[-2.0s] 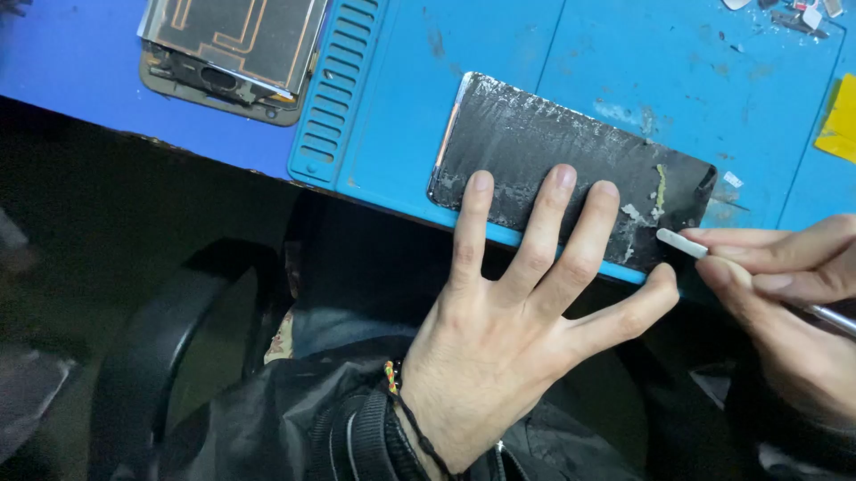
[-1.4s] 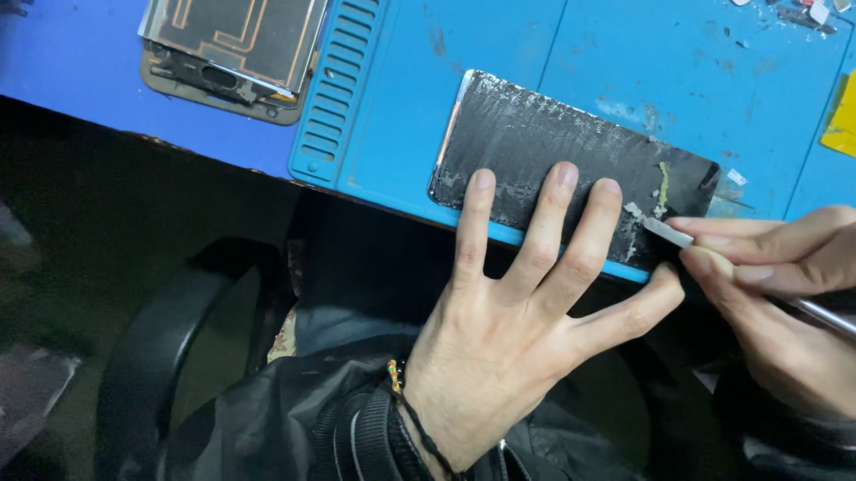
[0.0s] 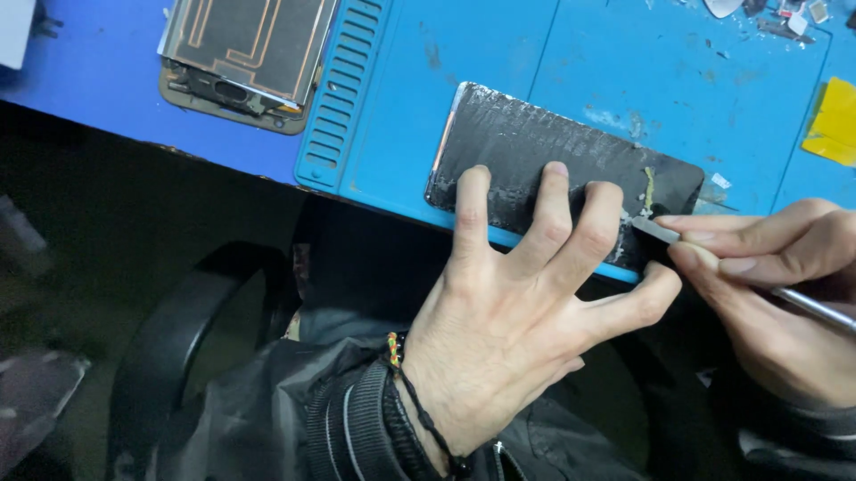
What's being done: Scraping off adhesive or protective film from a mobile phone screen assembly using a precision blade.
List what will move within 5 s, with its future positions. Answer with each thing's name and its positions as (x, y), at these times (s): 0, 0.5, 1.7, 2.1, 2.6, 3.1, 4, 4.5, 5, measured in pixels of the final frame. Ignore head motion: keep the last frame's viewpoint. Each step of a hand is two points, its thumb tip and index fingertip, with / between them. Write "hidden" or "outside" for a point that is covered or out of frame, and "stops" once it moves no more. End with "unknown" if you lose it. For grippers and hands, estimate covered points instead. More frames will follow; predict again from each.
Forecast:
left hand: (568, 317)/(657, 263) (570, 306)/(656, 257) (580, 299)/(659, 254) (566, 337)/(664, 262) (573, 305)/(660, 260) (570, 356)/(671, 260) (571, 347)/(668, 258) (571, 311)/(665, 258) (575, 322)/(667, 258)
right hand: (690, 258)/(713, 278) (703, 267)/(759, 278) (699, 263)/(771, 272) (694, 261)/(764, 280) (695, 263)/(768, 265) (691, 262)/(758, 283) stops

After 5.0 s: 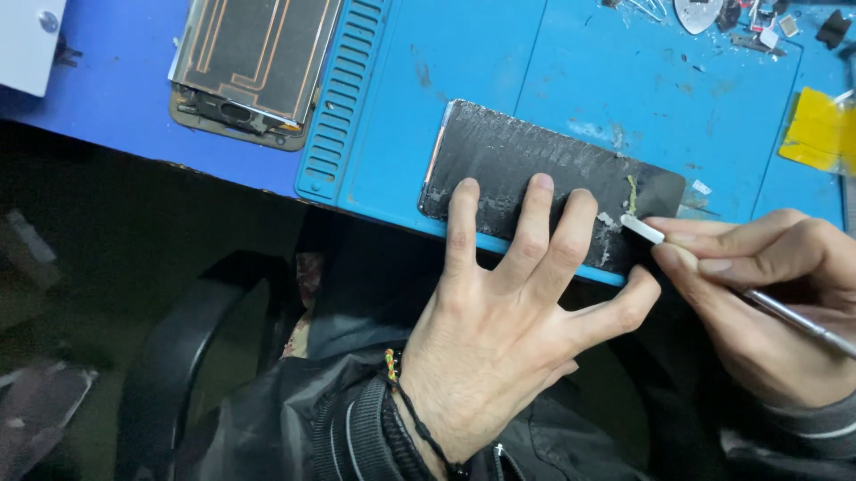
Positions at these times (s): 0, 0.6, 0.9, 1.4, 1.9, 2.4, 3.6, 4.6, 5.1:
left hand: (563, 326)/(644, 264) (563, 312)/(640, 265) stops

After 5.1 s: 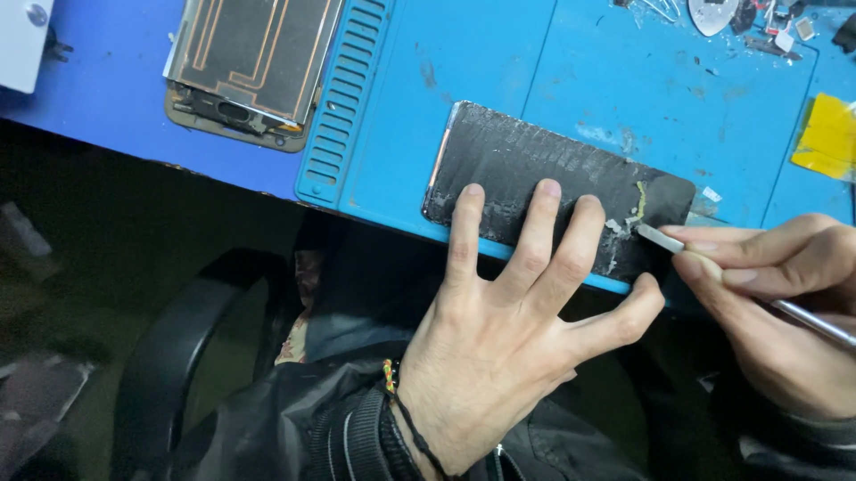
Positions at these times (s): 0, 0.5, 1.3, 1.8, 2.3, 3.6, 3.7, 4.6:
right hand: (695, 269)/(748, 279) (686, 262)/(756, 277) (684, 259)/(738, 284) (697, 264)/(753, 293) (684, 270)/(752, 285) (697, 262)/(748, 290) (684, 255)/(752, 279) (681, 259)/(752, 280)

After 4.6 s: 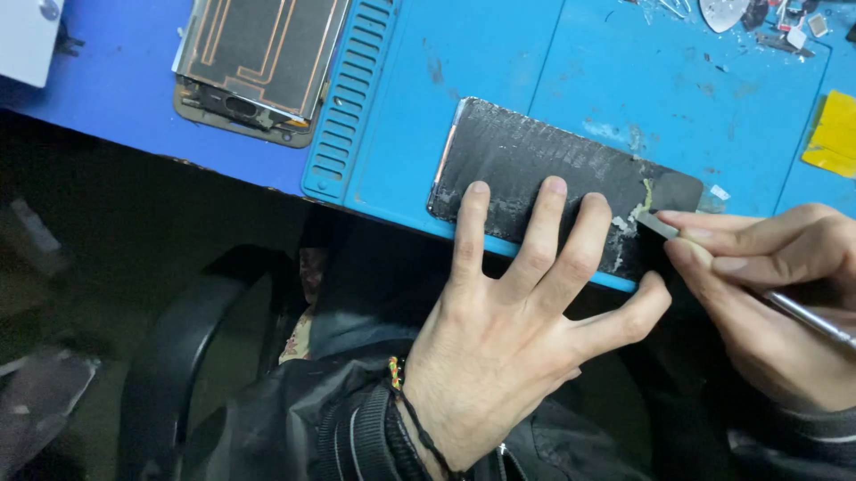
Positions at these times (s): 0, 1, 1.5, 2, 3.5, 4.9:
right hand: (681, 258)/(751, 278) (693, 268)/(756, 283) (686, 262)/(749, 283) (684, 247)/(752, 276) (678, 249)/(747, 280) (678, 240)/(744, 262)

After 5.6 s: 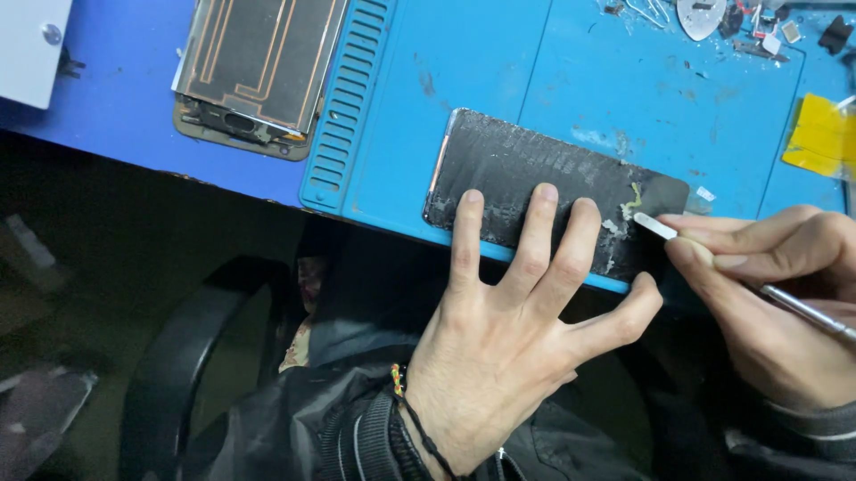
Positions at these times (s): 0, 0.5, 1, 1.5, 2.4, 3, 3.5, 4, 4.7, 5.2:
left hand: (558, 314)/(646, 277) (558, 314)/(646, 280) (565, 312)/(642, 277) (564, 310)/(645, 276) (563, 313)/(647, 276) (579, 341)/(656, 277) (570, 371)/(657, 276) (577, 351)/(654, 276) (587, 328)/(656, 273) (578, 320)/(654, 271)
right hand: (681, 254)/(750, 273) (675, 251)/(736, 265) (669, 240)/(736, 264) (671, 249)/(736, 267) (669, 243)/(738, 268) (663, 239)/(733, 273) (665, 245)/(722, 279) (666, 246)/(730, 282) (659, 231)/(719, 277) (677, 251)/(749, 283)

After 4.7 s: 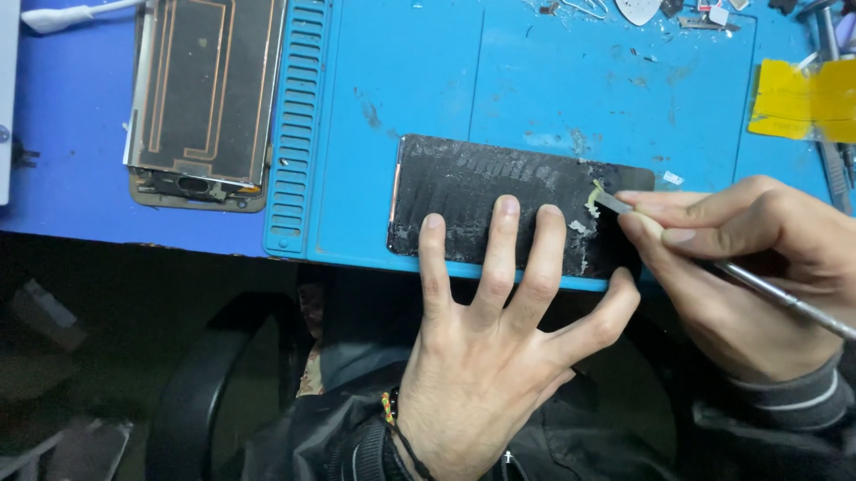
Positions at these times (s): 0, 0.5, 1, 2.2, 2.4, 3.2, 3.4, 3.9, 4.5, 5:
metal-handled precision blade: (744, 275) (756, 275) (749, 278) (725, 324) (743, 302) (756, 322) (756, 306) (732, 299) (734, 287) (727, 282)
left hand: (574, 330)/(627, 272) (563, 324)/(625, 270) (566, 324)/(627, 272) (564, 274)/(604, 263) (572, 246)/(620, 234) (558, 397)/(636, 305) (562, 384)/(633, 289) (574, 360)/(622, 284) (569, 374)/(623, 283) (586, 326)/(623, 277)
right hand: (630, 224)/(694, 266) (653, 241)/(726, 267) (639, 233)/(713, 265) (642, 286)/(701, 331) (639, 258)/(683, 299) (634, 259)/(677, 299) (639, 264)/(696, 294) (622, 253)/(677, 283) (633, 242)/(688, 281) (622, 240)/(682, 275)

